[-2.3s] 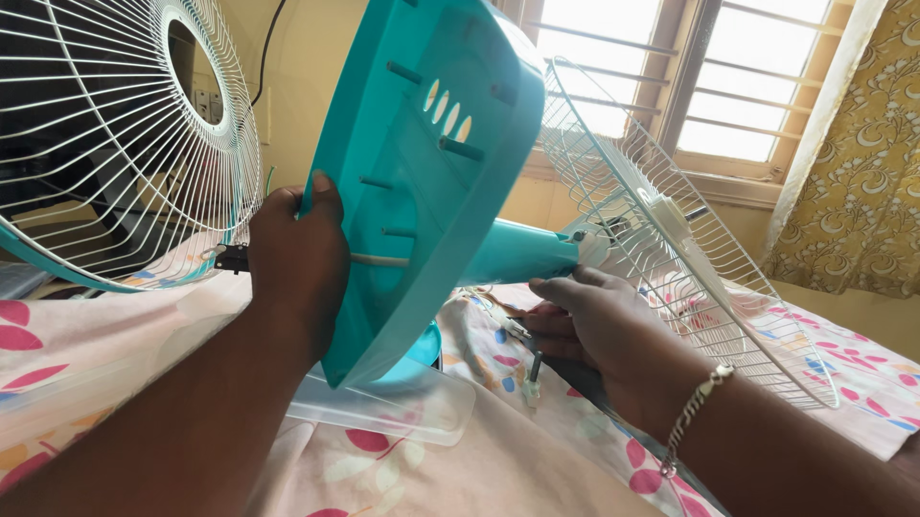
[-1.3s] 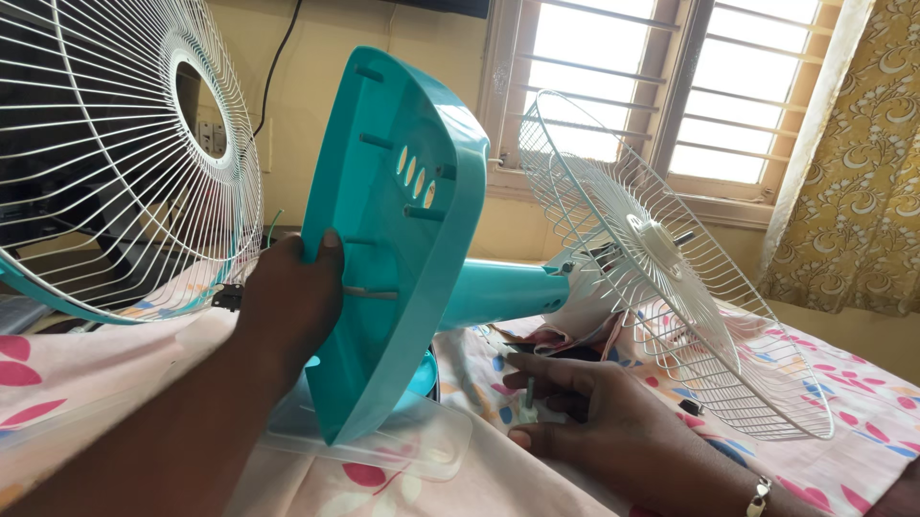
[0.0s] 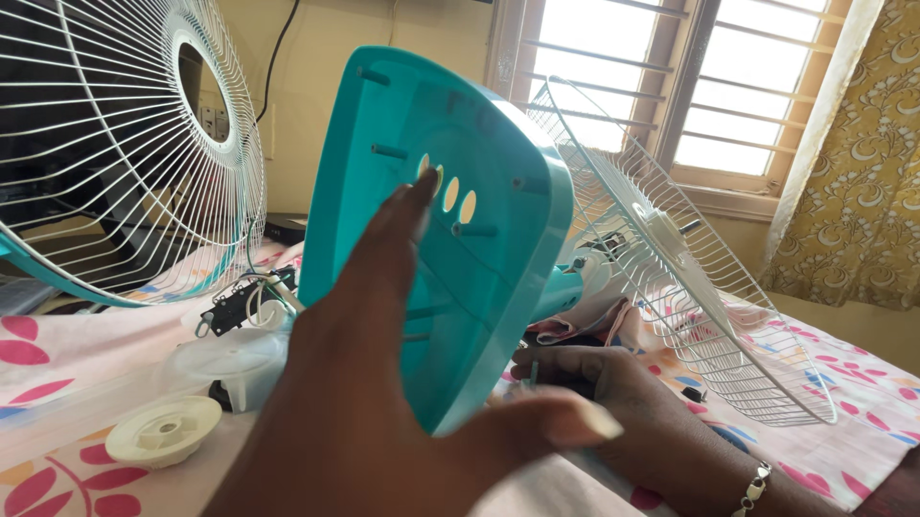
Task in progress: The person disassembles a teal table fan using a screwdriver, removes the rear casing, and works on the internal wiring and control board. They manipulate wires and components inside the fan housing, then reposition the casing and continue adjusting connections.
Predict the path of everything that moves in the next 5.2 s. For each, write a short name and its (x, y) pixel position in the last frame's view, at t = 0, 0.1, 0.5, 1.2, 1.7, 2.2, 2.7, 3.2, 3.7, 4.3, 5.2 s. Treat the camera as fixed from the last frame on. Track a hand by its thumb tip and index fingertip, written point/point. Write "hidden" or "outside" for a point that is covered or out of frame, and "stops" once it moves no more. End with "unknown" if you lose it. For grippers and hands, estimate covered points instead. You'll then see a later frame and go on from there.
teal table fan body: (453, 251) (466, 256) (446, 228) (436, 268) (424, 198) (471, 196) (453, 221) (439, 225) (492, 237) (518, 238) (553, 269)
left hand: (556, 405)/(416, 186) (554, 399)/(429, 192) (459, 322)/(414, 172) (357, 94)/(345, 116) (322, 43)/(370, 98) (352, 45)/(379, 116) (344, 76)/(372, 133) (329, 103)/(354, 162) (381, 155)/(397, 212) (424, 196)/(418, 211) (458, 234)/(437, 210)
right hand: (526, 417)/(511, 378) (519, 411)/(505, 373) (518, 407)/(508, 365) (551, 271)/(526, 313) (507, 191)/(486, 204) (582, 197)/(540, 233) (833, 240)/(706, 317) (690, 226)/(658, 254) (628, 215)/(593, 220) (642, 190)/(613, 225) (671, 249)/(630, 247)

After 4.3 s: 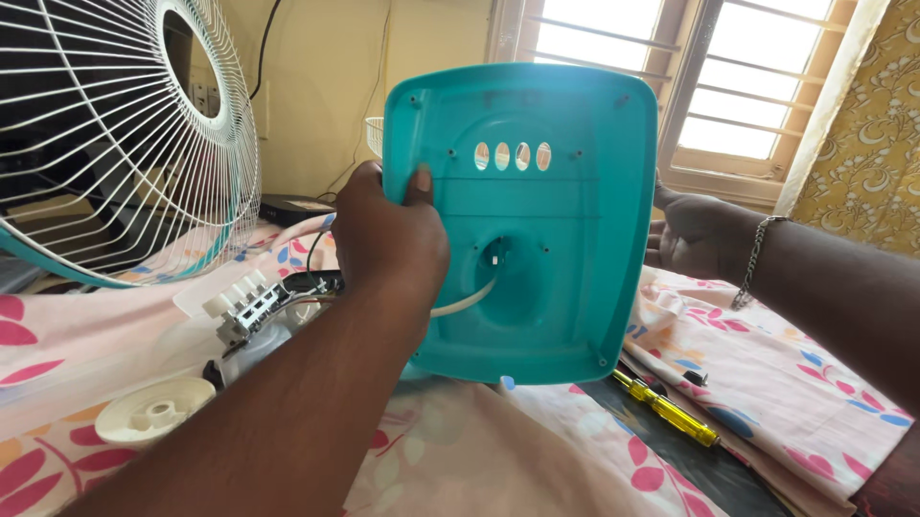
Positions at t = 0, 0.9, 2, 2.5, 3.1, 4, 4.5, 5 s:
teal table fan body: (517, 223) (555, 252) (567, 246) stops
black switch block with white buttons: (252, 310) (252, 310) (315, 346) (362, 237) (580, 276) (630, 239) (647, 206) (640, 221)
white cylindrical capacitor: hidden hidden hidden hidden hidden (453, 282) (548, 382) (548, 382)
bundled white power cord: hidden (337, 323) hidden hidden hidden hidden (506, 354) (417, 243)
left hand: (420, 177)/(413, 193) (455, 217)/(434, 192) (353, 396)/(331, 301) (434, 280)/(367, 258) (633, 312)/(519, 243) (502, 314)/(447, 275) (512, 370)/(499, 319) (422, 245)/(418, 234)
right hand: (646, 175)/(616, 212) (678, 232)/(634, 232) (672, 267)/(628, 275) (686, 275)/(725, 227) (601, 333)/(607, 265) (654, 273)/(647, 223) (672, 246)/(662, 187) (662, 264)/(651, 206)

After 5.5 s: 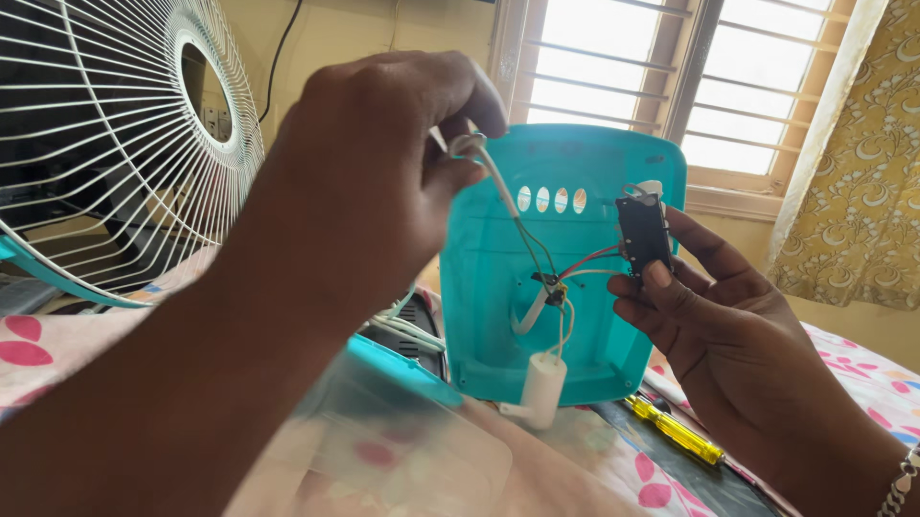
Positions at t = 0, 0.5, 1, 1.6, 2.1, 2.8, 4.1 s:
black switch block with white buttons: (644, 233) (647, 232) (646, 247) (656, 244) (629, 239) (569, 213) (565, 208)
bundled white power cord: (467, 146) (422, 330) (367, 307) (313, 274) (195, 315) (203, 313) (204, 320)
left hand: (484, 158)/(487, 132) (447, 357)/(431, 313) (418, 167)/(420, 156) (368, 123)/(409, 122) (435, 218)/(397, 229) (533, 218)/(510, 212) (538, 224)/(489, 229)
right hand: (660, 277)/(650, 222) (672, 275)/(669, 226) (668, 289)/(658, 247) (670, 289)/(656, 253) (657, 280)/(643, 228) (618, 223)/(608, 215) (612, 215)/(626, 205)

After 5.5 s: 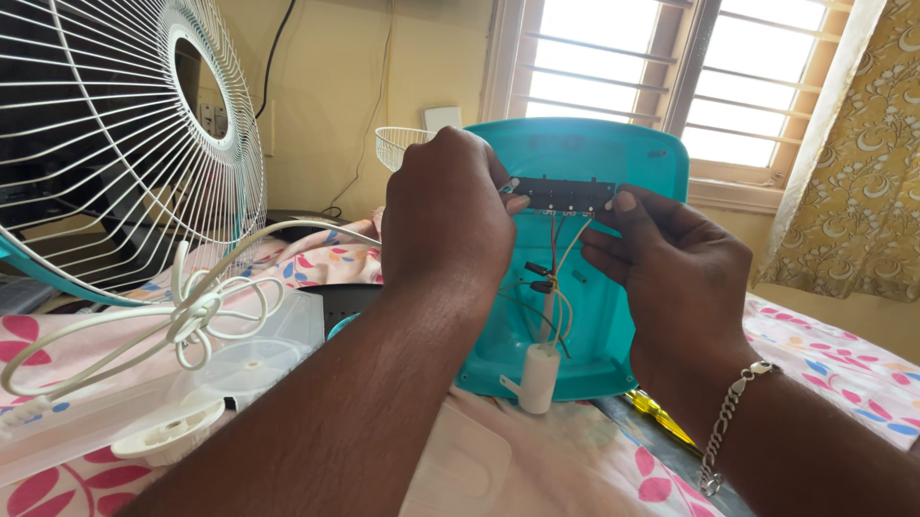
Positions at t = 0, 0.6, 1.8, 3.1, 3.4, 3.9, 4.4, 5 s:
bundled white power cord: (194, 309) (198, 306) (223, 54) (259, 298) stops
left hand: (520, 202)/(498, 190) (511, 203)/(490, 191) (225, 68)/(169, 6) (549, 208)/(461, 133) (545, 203)/(458, 131) (537, 198)/(455, 138) (535, 220)/(458, 133) (503, 197)/(468, 135)
right hand: (620, 198)/(611, 200) (621, 197)/(611, 195) (600, 214)/(614, 198) (603, 218)/(612, 198) (604, 210)/(607, 195) stops

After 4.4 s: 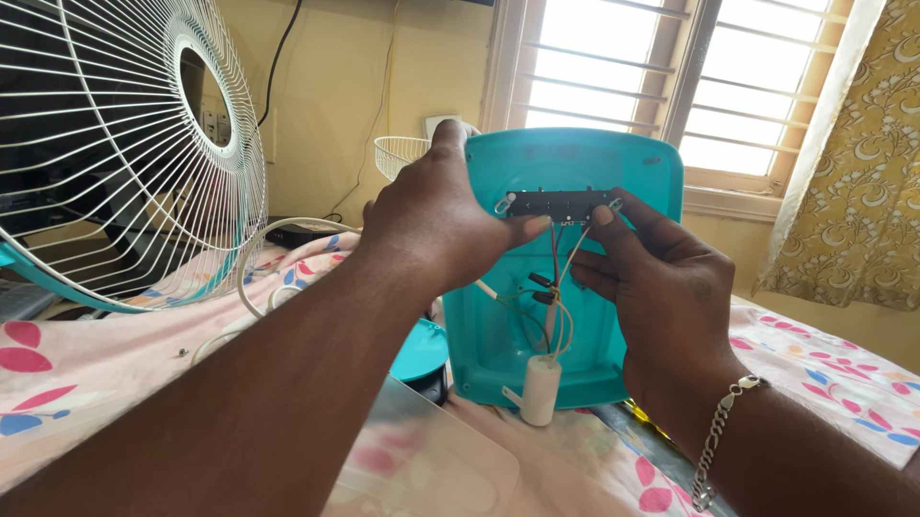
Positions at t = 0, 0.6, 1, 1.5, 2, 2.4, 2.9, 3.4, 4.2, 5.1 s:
left hand: (534, 231)/(459, 144) (503, 208)/(469, 147) (491, 206)/(466, 145) (489, 202)/(466, 140) (541, 205)/(471, 136) (539, 223)/(456, 139) (538, 223)/(458, 135) stops
right hand: (598, 216)/(599, 203) (599, 217)/(600, 204) (599, 219)/(600, 203) (597, 219)/(602, 205) (597, 217)/(602, 202) (652, 231)/(633, 215) (706, 404)/(699, 395) (703, 401)/(701, 382) (713, 304)/(702, 303) (618, 216)/(664, 201)

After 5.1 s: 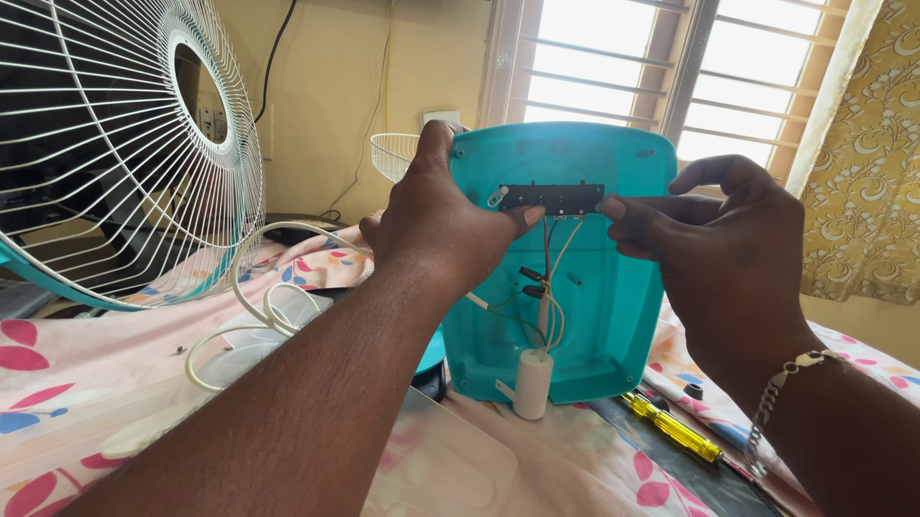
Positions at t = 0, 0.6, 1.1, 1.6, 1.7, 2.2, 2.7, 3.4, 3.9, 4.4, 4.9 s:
right hand: (617, 208)/(663, 193) (610, 200)/(627, 189) (608, 197)/(622, 202) (608, 183)/(618, 215) (607, 181)/(616, 219) (610, 181)/(595, 232) (639, 181)/(592, 205) (611, 206)/(620, 197) (615, 213)/(628, 192) (607, 210)/(630, 198) (611, 199)/(621, 197)

